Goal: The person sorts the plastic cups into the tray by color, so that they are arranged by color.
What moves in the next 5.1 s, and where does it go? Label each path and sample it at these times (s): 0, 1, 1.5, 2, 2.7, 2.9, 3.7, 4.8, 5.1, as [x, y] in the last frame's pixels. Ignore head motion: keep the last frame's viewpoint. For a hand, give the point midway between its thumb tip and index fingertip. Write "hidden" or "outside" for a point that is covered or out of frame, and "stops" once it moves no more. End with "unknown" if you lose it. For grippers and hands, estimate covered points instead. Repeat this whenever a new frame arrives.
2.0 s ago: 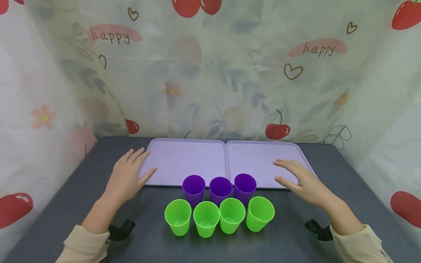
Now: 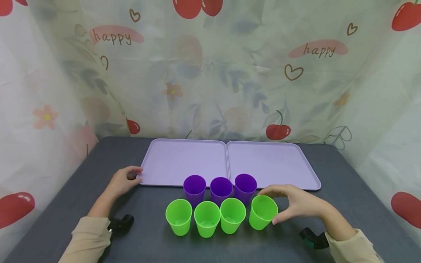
green plastic cup: [262, 212] [268, 182] [248, 159] [225, 151] [193, 150] [187, 151] [164, 161] [158, 169] [158, 169]
right hand: [263, 205] [269, 175] [251, 154] [226, 145] [194, 145] [187, 146] [166, 155] [160, 162] [159, 159]

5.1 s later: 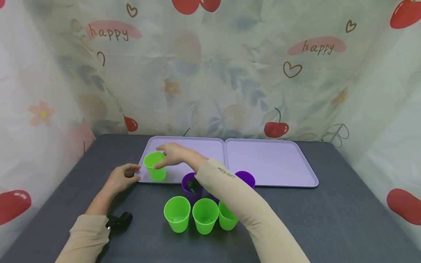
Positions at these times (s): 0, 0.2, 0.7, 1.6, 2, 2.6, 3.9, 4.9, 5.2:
green plastic cup: [227, 218] [227, 218] [227, 218] [227, 218] [227, 218] [227, 218] [232, 214] [240, 196] [240, 190]
right hand: [158, 157] [157, 152] [184, 149] [237, 179] [237, 196] [234, 206] [232, 205] [242, 188] [243, 184]

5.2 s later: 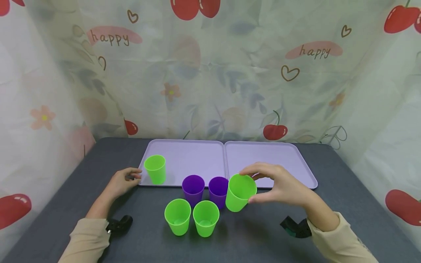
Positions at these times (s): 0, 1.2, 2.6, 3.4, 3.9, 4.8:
green plastic cup: [240, 192] [229, 164] [190, 156] [182, 165] [179, 169] [176, 169]
right hand: [243, 186] [232, 159] [190, 149] [181, 158] [178, 161] [178, 158]

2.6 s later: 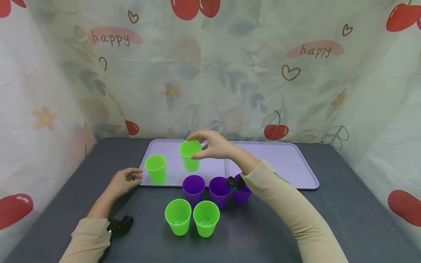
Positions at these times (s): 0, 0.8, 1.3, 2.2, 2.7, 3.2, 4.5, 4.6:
green plastic cup: [191, 156] [182, 165] [180, 169] stops
right hand: [191, 149] [181, 158] [179, 161] [178, 157] [190, 154] [213, 174] [210, 210] [210, 210]

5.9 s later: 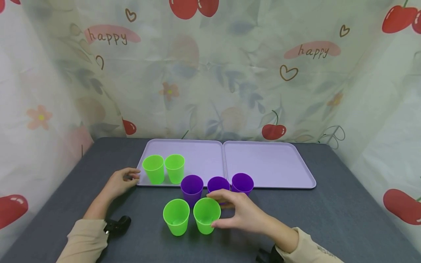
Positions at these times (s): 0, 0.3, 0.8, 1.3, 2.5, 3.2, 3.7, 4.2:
green plastic cup: [207, 216] [208, 210] [212, 196] [217, 179] [208, 153] [202, 156] [199, 161] [197, 165]
right hand: [209, 207] [211, 203] [216, 190] [220, 173] [210, 148] [203, 150] [199, 155] [197, 159]

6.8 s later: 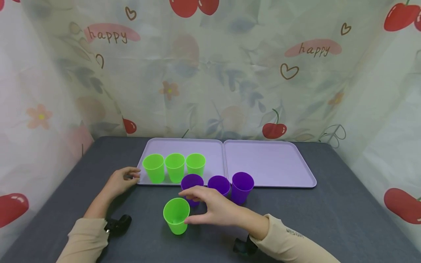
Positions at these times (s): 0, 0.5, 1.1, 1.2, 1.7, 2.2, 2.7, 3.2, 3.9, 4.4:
green plastic cup: [177, 216] [177, 216] [177, 215] [178, 214] [186, 205] [195, 193] [209, 175] [222, 160] [227, 154] [225, 156]
right hand: [184, 205] [180, 209] [181, 208] [182, 207] [190, 197] [200, 186] [214, 169] [226, 154] [231, 147] [228, 149]

